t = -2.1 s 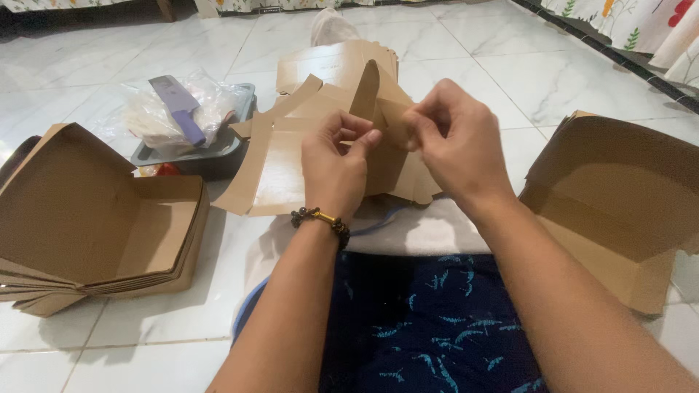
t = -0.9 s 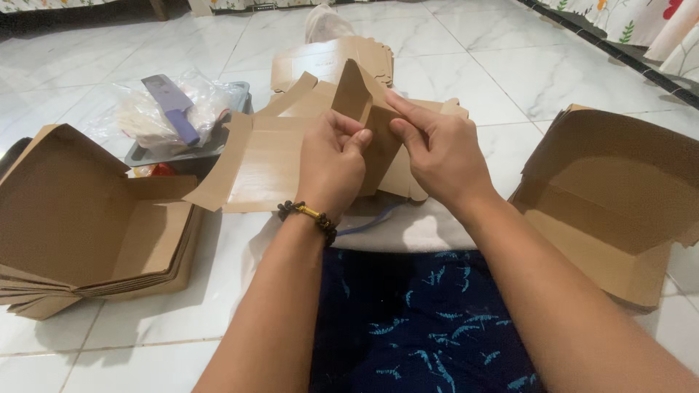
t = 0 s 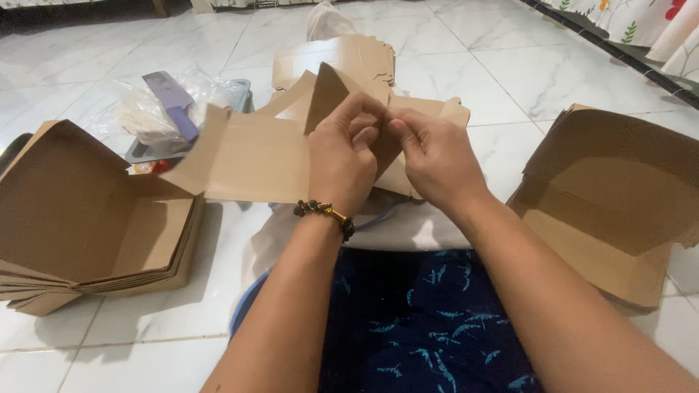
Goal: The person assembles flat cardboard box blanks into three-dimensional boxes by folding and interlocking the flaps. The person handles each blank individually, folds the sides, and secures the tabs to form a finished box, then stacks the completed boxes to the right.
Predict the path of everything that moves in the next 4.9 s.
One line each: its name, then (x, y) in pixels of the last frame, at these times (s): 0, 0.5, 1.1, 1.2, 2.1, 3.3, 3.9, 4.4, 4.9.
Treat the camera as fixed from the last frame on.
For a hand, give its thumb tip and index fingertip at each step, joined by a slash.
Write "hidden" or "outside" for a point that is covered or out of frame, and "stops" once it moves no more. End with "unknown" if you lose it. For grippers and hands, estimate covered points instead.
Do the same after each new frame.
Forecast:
brown cardboard clamshell box: (317, 140) (316, 140) (325, 138) (324, 138) (311, 131) (371, 121) (380, 117) (367, 89) (329, 90)
left hand: (364, 135)/(379, 118) (376, 129)/(380, 125) (366, 136)/(358, 138) (364, 140)/(358, 140) (375, 138)/(390, 124) (333, 168)/(357, 151) (389, 160)/(381, 168) (383, 163)/(373, 165) (388, 150)/(385, 145)
right hand: (394, 123)/(384, 120) (398, 124)/(387, 126) (410, 131)/(398, 102) (407, 136)/(397, 117) (395, 127)/(392, 120) (387, 144)/(386, 148) (425, 154)/(423, 157) (413, 138)/(416, 143) (403, 141)/(401, 136)

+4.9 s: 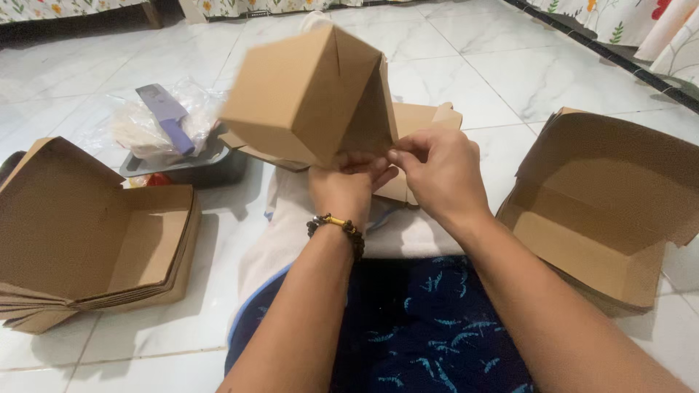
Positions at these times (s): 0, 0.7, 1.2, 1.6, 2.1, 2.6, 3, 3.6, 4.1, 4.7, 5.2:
brown cardboard clamshell box: (322, 104) (336, 106) (340, 111) (343, 105) (345, 110) (362, 104) (379, 112) (382, 113) (344, 87) stops
left hand: (382, 161)/(379, 156) (378, 172)/(375, 170) (387, 176)/(385, 166) (405, 164)/(402, 158) (407, 160)/(409, 155) (407, 128)/(390, 140) (388, 172)/(419, 144) (345, 166)/(342, 157) (413, 110)/(406, 96) (415, 114)/(419, 106) (407, 120)/(403, 111)
right hand: (396, 153)/(395, 148) (395, 171)/(396, 169) (394, 180)/(402, 180) (399, 175)/(412, 152) (406, 162)/(415, 150) (409, 162)/(399, 144) (419, 144)/(433, 125) (471, 112)/(449, 121) (418, 135)/(400, 136) (434, 121)/(434, 123) (423, 117)/(427, 114)

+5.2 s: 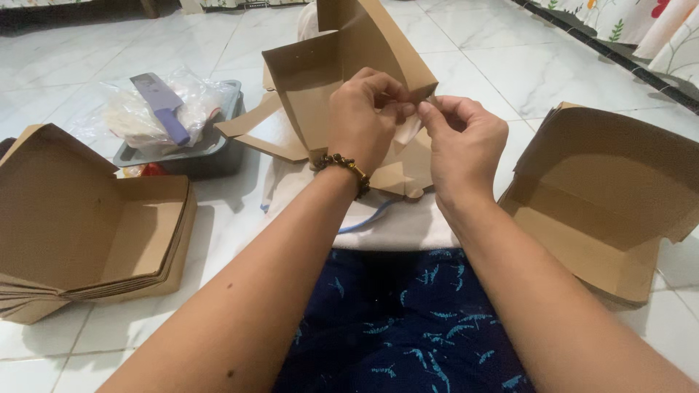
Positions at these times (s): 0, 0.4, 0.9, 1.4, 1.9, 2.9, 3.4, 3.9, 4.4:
brown cardboard clamshell box: (347, 71) (345, 70) (341, 70) (355, 69) (373, 76) (400, 118) (396, 133) (384, 182) (407, 105)
left hand: (406, 108)/(402, 99) (407, 110)/(408, 104) (404, 115)/(404, 107) (431, 127)/(429, 126) (438, 138)/(434, 132) (397, 166)/(405, 156) (364, 31)/(369, 39) (303, 143)/(318, 156) (237, 148)/(292, 155)
right hand: (423, 105)/(427, 102) (424, 106)/(426, 108) (419, 121)/(424, 118) (434, 140)/(467, 113) (443, 155)/(442, 128) (457, 132)/(442, 137) (471, 135)/(472, 120) (456, 119)/(448, 107) (481, 115)/(516, 72)

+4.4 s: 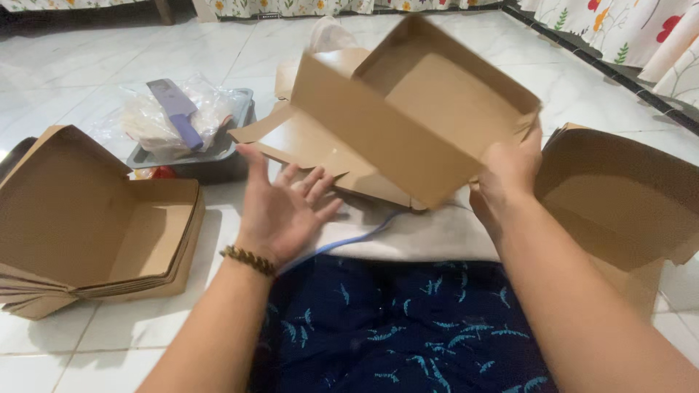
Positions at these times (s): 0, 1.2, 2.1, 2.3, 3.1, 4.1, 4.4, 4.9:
brown cardboard clamshell box: (415, 120) (329, 153) (373, 167) (384, 178) (588, 138) (637, 206) (623, 224) (616, 226)
flat brown cardboard box blank: (347, 146) (347, 146) (347, 146) (347, 146) (347, 146) (347, 146) (347, 146) (362, 142)
left hand: (251, 156)/(302, 164) (257, 153)/(308, 133) (287, 132)/(305, 129) (290, 140)/(309, 132) (439, 161)/(438, 158) (513, 213)/(501, 207) (514, 233)/(508, 230) (459, 184)/(443, 167)
right hand: (486, 132)/(521, 92) (367, 155)/(389, 124) (407, 121)/(409, 126) (402, 77)/(397, 124) (456, 212)/(471, 156) (560, 267)/(529, 250) (563, 283)/(533, 265) (494, 207)/(498, 209)

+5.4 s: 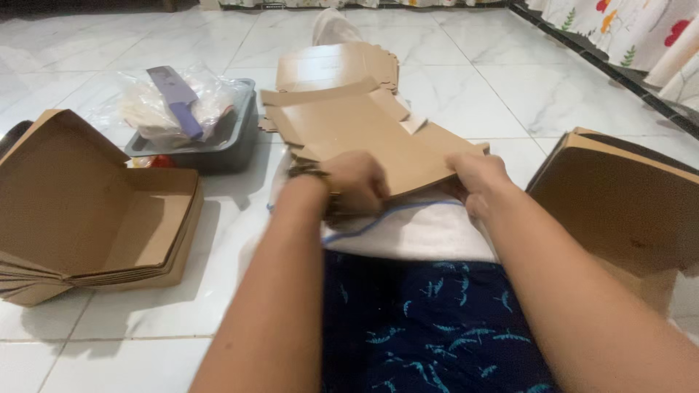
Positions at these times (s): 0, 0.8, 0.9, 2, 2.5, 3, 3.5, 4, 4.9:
flat brown cardboard box blank: (360, 140) (357, 140) (357, 140) (355, 142) (354, 141) (351, 142) stops
left hand: (369, 208)/(382, 201) (307, 198)/(311, 179) (302, 209)/(312, 176) (379, 199)/(374, 180) (380, 198)/(372, 180) (387, 178)/(377, 188) (398, 147)/(395, 160) (417, 194)/(410, 183) (416, 214)/(413, 186)
right hand: (446, 155)/(451, 157) (421, 182)/(469, 165) (422, 182)/(468, 167) (439, 169)/(449, 169) (442, 172)/(434, 183) (430, 180)/(418, 152) (417, 182)/(407, 159) (427, 211)/(406, 173) (426, 198)/(419, 172)

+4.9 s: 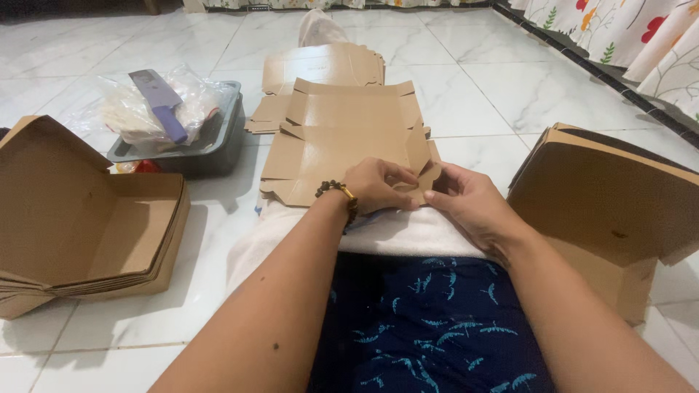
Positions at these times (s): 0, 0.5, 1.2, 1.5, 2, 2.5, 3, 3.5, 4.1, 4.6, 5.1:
left hand: (417, 212)/(414, 183) (429, 209)/(421, 185) (439, 195)/(436, 176) (438, 187)/(435, 175) (432, 193)/(423, 185) (430, 202)/(419, 189) (437, 176)/(416, 173) (430, 176)/(412, 177) (399, 147)/(394, 160) (388, 133)/(392, 157) (371, 155)/(368, 155)
right hand: (426, 196)/(419, 169) (438, 191)/(428, 170) (436, 188)/(429, 170) (434, 190)/(431, 171) (434, 188)/(431, 169) (435, 188)/(432, 170) (430, 189)/(429, 169) (424, 190)/(425, 169) (439, 149)/(436, 128) (390, 180)/(391, 149) (387, 198)/(383, 178)

